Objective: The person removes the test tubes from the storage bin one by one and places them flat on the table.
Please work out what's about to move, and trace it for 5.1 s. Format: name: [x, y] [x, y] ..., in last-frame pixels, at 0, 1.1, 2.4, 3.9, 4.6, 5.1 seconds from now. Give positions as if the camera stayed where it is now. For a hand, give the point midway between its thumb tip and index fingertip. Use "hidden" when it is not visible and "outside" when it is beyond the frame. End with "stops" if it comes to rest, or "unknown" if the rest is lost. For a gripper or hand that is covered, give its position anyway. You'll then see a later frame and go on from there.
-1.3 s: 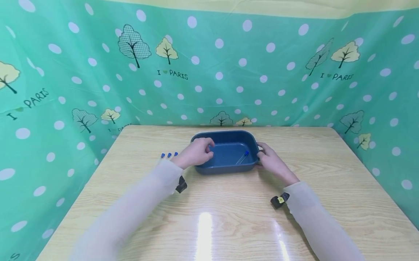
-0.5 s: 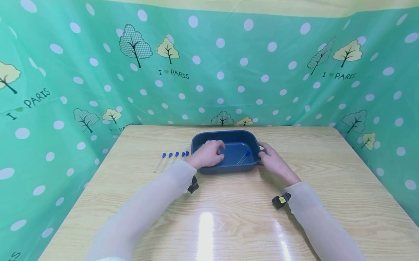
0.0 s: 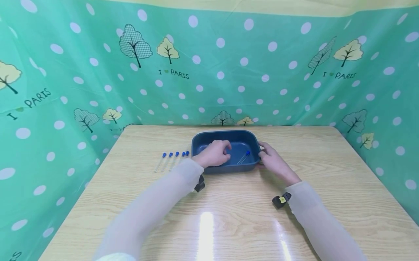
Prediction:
left hand: [228, 152] [237, 152] [246, 154] stops

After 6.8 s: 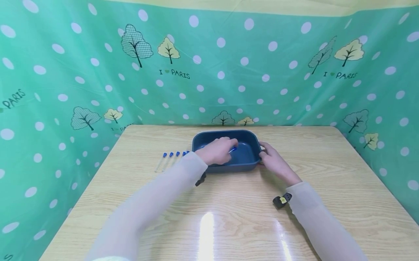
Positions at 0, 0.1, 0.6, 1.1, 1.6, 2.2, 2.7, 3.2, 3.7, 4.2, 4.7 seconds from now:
clear test tube with blue cap: [230, 152] [229, 152] [223, 151] [216, 149] [206, 148] [195, 148] [186, 147] [180, 148] [172, 150] [165, 151] [159, 153]
left hand: [232, 151] [230, 151] [224, 151] [217, 149] [207, 148] [196, 148] [187, 147] [180, 147] [172, 149] [164, 151] [158, 153]

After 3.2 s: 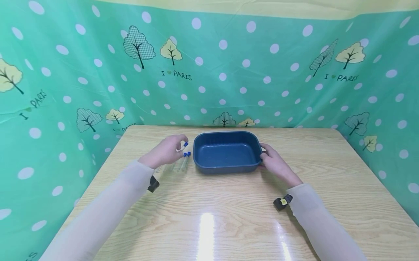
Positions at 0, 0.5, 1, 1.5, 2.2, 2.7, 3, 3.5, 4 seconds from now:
clear test tube with blue cap: [181, 149] [174, 151] [166, 152] [161, 154] [158, 157] [158, 158] [158, 159] [158, 162] [158, 163]
left hand: [182, 148] [173, 150] [166, 152] [160, 153] [156, 156] stops

